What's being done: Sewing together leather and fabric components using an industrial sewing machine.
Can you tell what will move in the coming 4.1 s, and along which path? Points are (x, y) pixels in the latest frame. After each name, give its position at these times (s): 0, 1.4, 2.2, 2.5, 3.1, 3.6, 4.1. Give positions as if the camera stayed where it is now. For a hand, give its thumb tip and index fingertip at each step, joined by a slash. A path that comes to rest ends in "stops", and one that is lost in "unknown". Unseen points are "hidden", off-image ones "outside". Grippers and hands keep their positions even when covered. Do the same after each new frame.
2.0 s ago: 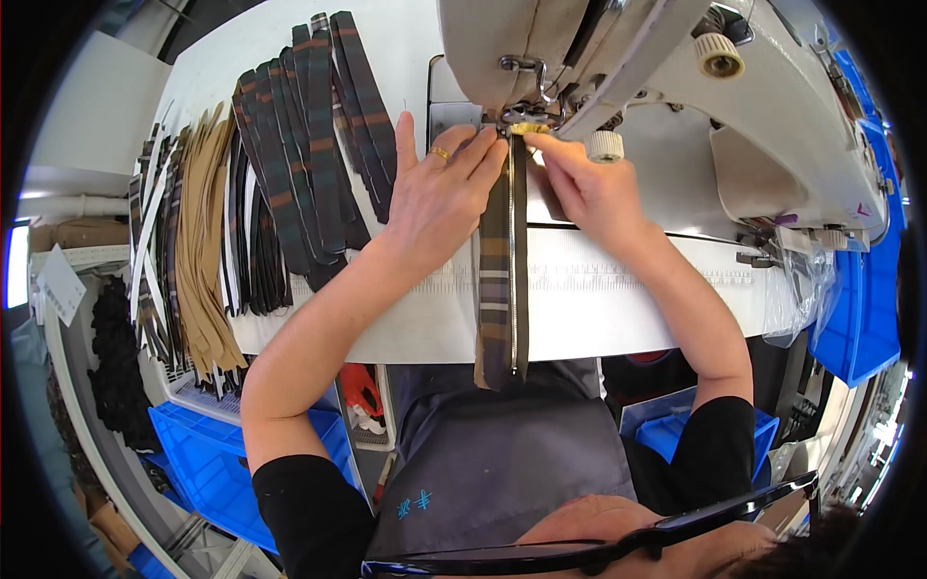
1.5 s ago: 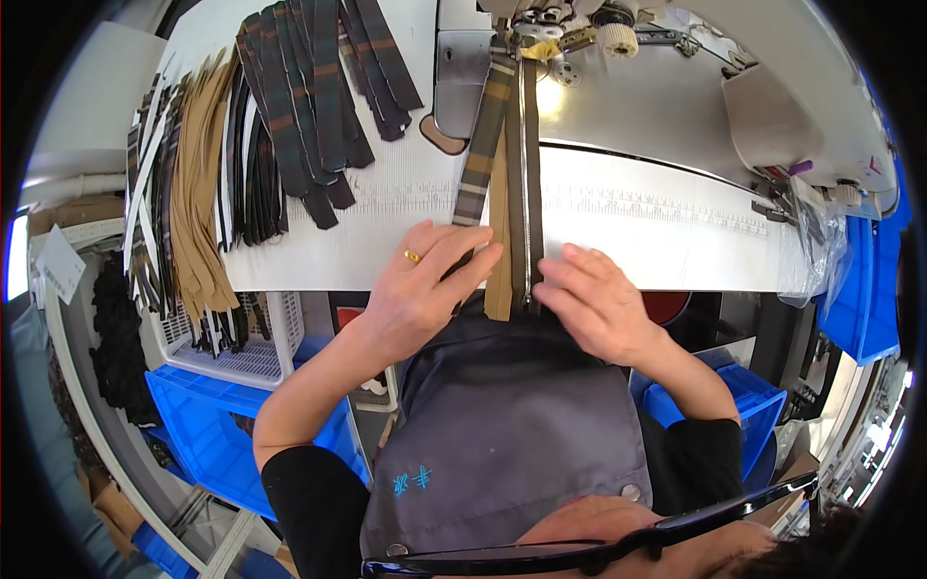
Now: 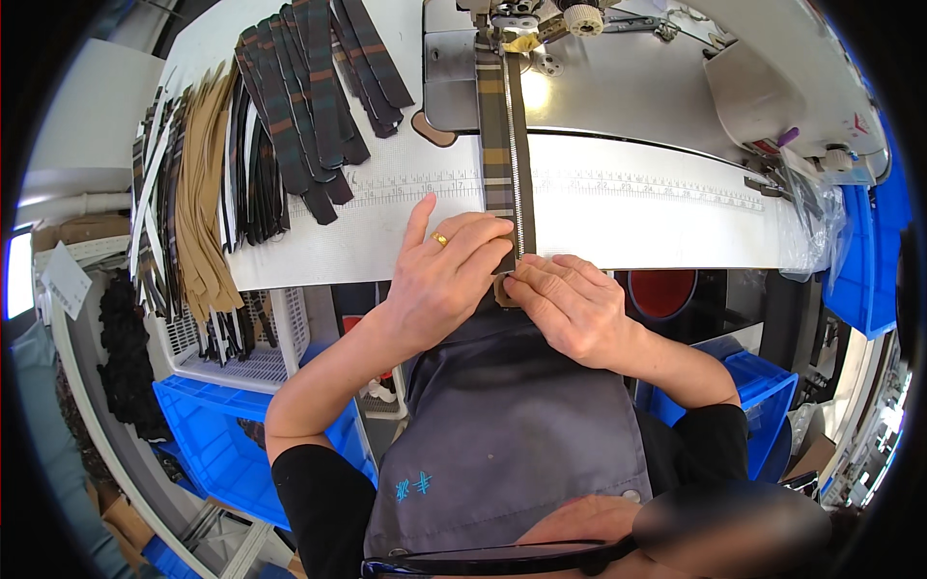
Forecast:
zipper panel with plaid and tan trim: (507, 177) (507, 176) (507, 153) (503, 126) (499, 92) (500, 73) (496, 61)
left hand: (491, 265)/(498, 245) (491, 137)/(485, 101) (486, 118)/(489, 86) (489, 123)/(489, 80) (483, 117)/(487, 80) (488, 119)/(485, 71) (480, 104)/(487, 70)
right hand: (519, 295)/(519, 280) (542, 301)/(521, 264) (542, 275)/(520, 234) (540, 242)/(517, 198) (529, 173)/(511, 132) (522, 119)/(507, 84) (563, 72)/(554, 71)

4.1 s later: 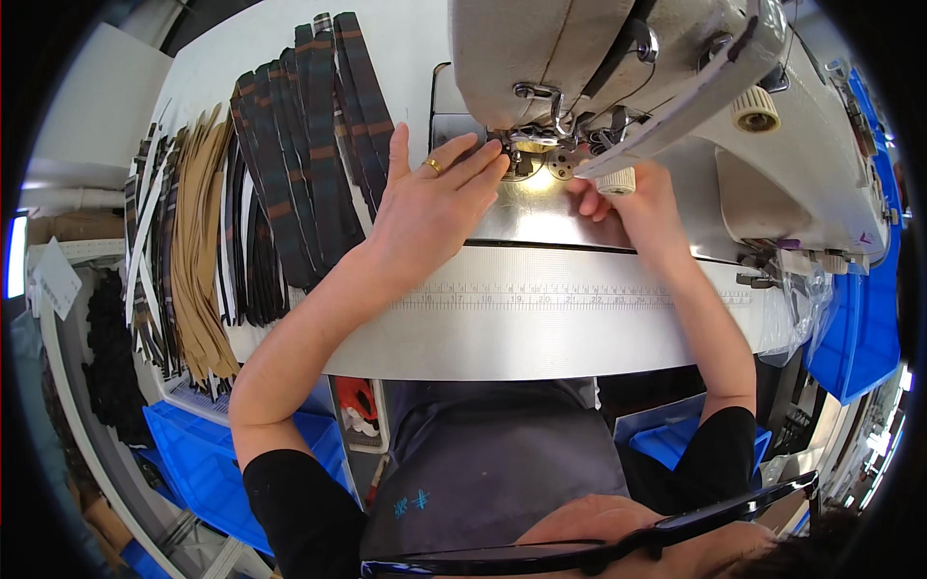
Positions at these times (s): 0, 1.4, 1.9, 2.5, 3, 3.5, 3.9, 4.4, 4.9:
zipper panel with plaid and tan trim: (508, 149) (507, 148) (495, 132) (389, 9) (473, 285) (566, 289) (577, 320) (538, 312) (553, 301)
tan lining strip: hidden hidden hidden hidden hidden (111, 333) (489, 331) (501, 322) (498, 291)
left hand: (487, 196)/(498, 158) (491, 187)/(494, 156) (476, 171)/(486, 144) outside (329, 371)/(334, 342) (104, 347)/(115, 319) (488, 305)/(498, 307) (507, 301)/(512, 240) (509, 230)/(505, 175)
right hand: (577, 171)/(567, 163) (531, 198)/(526, 161) (548, 195)/(545, 166) (577, 206)/(568, 178) (583, 241)/(530, 202) (586, 233)/(568, 189) (598, 281)/(571, 244) (558, 279)/(525, 240) (590, 241)/(574, 204)

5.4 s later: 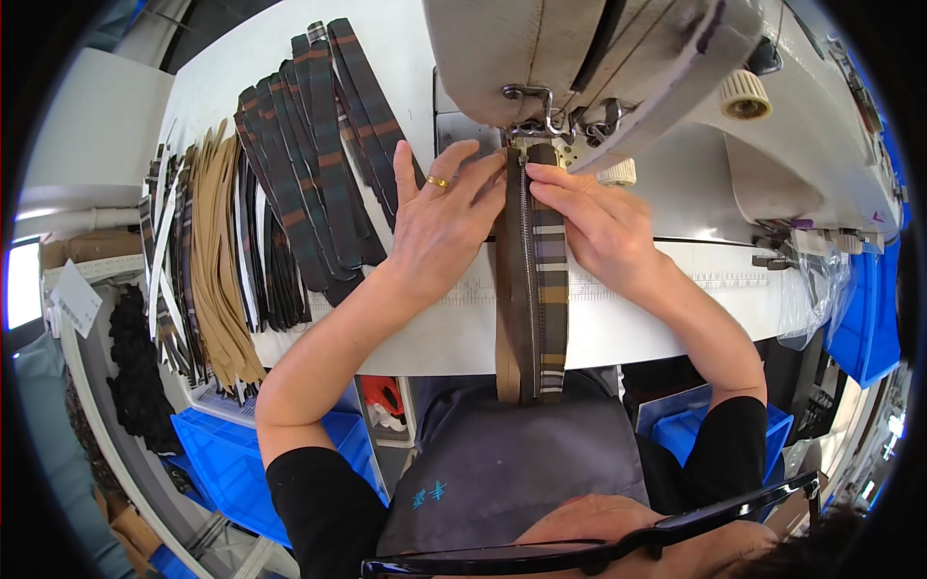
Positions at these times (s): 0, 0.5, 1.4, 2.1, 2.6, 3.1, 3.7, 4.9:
zipper panel with plaid and tan trim: (539, 275) (536, 274) (537, 282) (538, 281) (534, 291) (537, 295) (537, 280) (535, 279)
tan lining strip: (504, 282) (502, 278) (507, 283) (509, 279) (504, 289) (504, 357) (502, 346) (510, 354)
dark green plaid strip: hidden hidden hidden (300, 128) (264, 175) (499, 298) (496, 281) (503, 281)
left hand: (492, 202)/(499, 176) (489, 199)/(498, 179) (494, 200)/(505, 178) (258, 44)/(262, 38) (235, 73)/(232, 67) (490, 219)/(527, 184) (484, 205)/(507, 175) (479, 211)/(514, 170)
right hand: (562, 210)/(543, 187) (565, 211)/(539, 192) (535, 219)/(527, 188) (535, 217)/(527, 186) (531, 218)/(523, 190) (531, 224)/(529, 198) (530, 230)/(525, 192) (534, 221)/(544, 181)

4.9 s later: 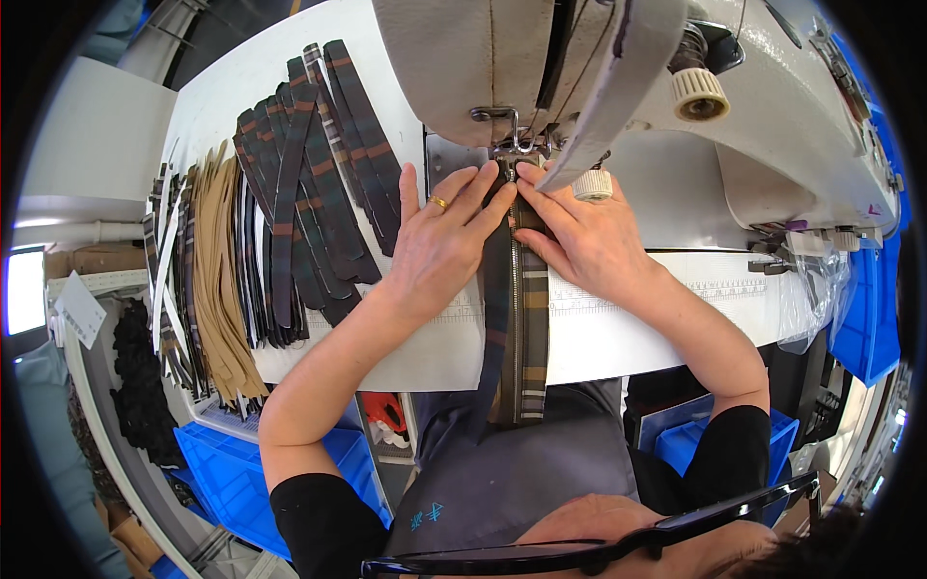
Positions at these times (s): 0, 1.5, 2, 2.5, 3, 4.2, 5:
tan lining strip: (504, 369) hidden hidden hidden (494, 355) (496, 395) hidden
left hand: (472, 229)/(504, 187) (475, 220)/(506, 180) (471, 211)/(500, 172) (476, 214)/(498, 181) (505, 285)/(512, 272) (468, 378)/(484, 363) (495, 369)/(500, 360)
right hand: (525, 237)/(533, 197) (529, 212)/(523, 166) (541, 194)/(525, 156) (550, 189)/(517, 153) (576, 260)/(571, 235) (533, 403)/(518, 387) (538, 392)/(518, 371)

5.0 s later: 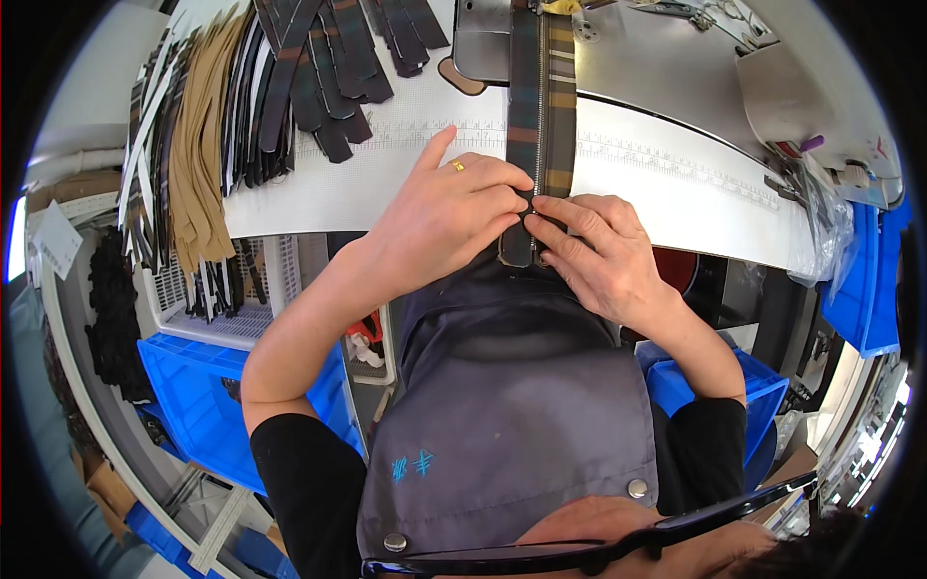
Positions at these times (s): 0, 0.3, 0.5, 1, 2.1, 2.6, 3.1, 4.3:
zipper panel with plaid and tan trim: (552, 138) (551, 136) (548, 136) (549, 133) (555, 91) (554, 64) (552, 40) hidden
dark green plaid strip: (521, 138) (521, 136) (518, 136) (518, 136) (524, 103) (526, 72) (526, 47) hidden
left hand: (506, 219)/(514, 207) (504, 215)/(513, 205) (500, 212)/(511, 205) (517, 91)/(510, 53) (514, 86)/(516, 50) (515, 83)/(518, 49) (511, 71)/(516, 41) outside
right hand: (551, 258)/(534, 221) (551, 256)/(533, 219) (551, 260)/(534, 220) (546, 271)/(529, 231) (572, 221)/(543, 181) (574, 169)/(547, 132) (563, 112)/(545, 84) (610, 113)/(588, 79)

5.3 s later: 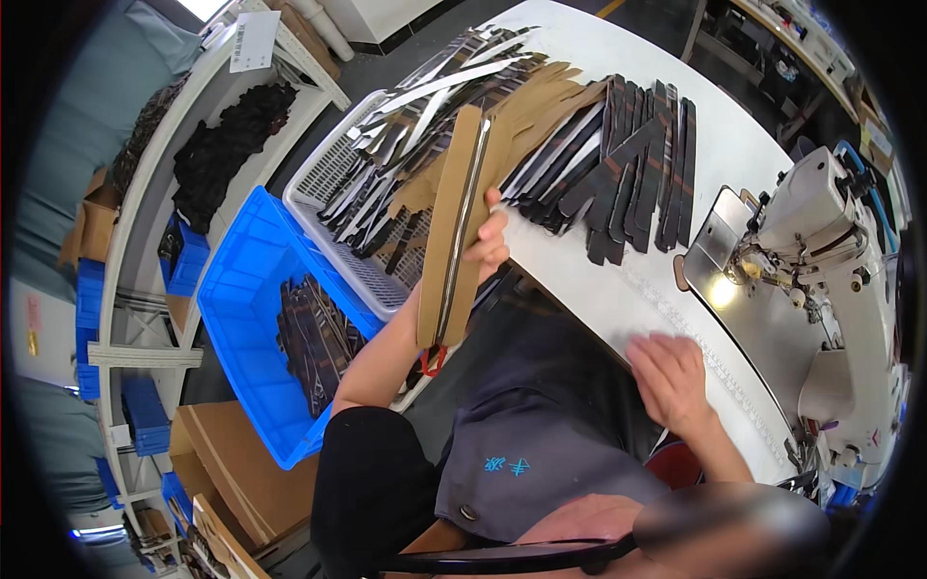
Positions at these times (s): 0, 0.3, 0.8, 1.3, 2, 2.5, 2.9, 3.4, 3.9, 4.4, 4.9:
zipper panel with plaid and tan trim: (458, 229) (409, 258) (324, 305) (341, 310) (406, 313) (581, 303) (605, 318) (605, 317) (605, 316) (623, 379) (653, 375)
tan lining strip: (443, 224) (396, 255) (312, 305) (328, 310) (393, 309) hidden hidden hidden hidden hidden hidden
left hand: (457, 197)/(495, 195) (395, 236)/(440, 240) (310, 289)/(332, 278) (331, 307)/(365, 307) (400, 309)/(432, 325) (572, 292)/(586, 290) (604, 294)/(616, 288) (607, 299)/(618, 292) (603, 297)/(614, 293) (609, 304)/(642, 349) (694, 314)/(698, 335)
right hand: (642, 367)/(633, 346) (590, 204)/(579, 182) (553, 133)/(545, 125) (537, 135)/(535, 133) (497, 170)/(494, 164) (588, 267)/(592, 282) (616, 280)/(617, 292) (622, 278)/(620, 295) (625, 274)/(622, 291) (654, 343)/(646, 345) (821, 430)/(831, 436)

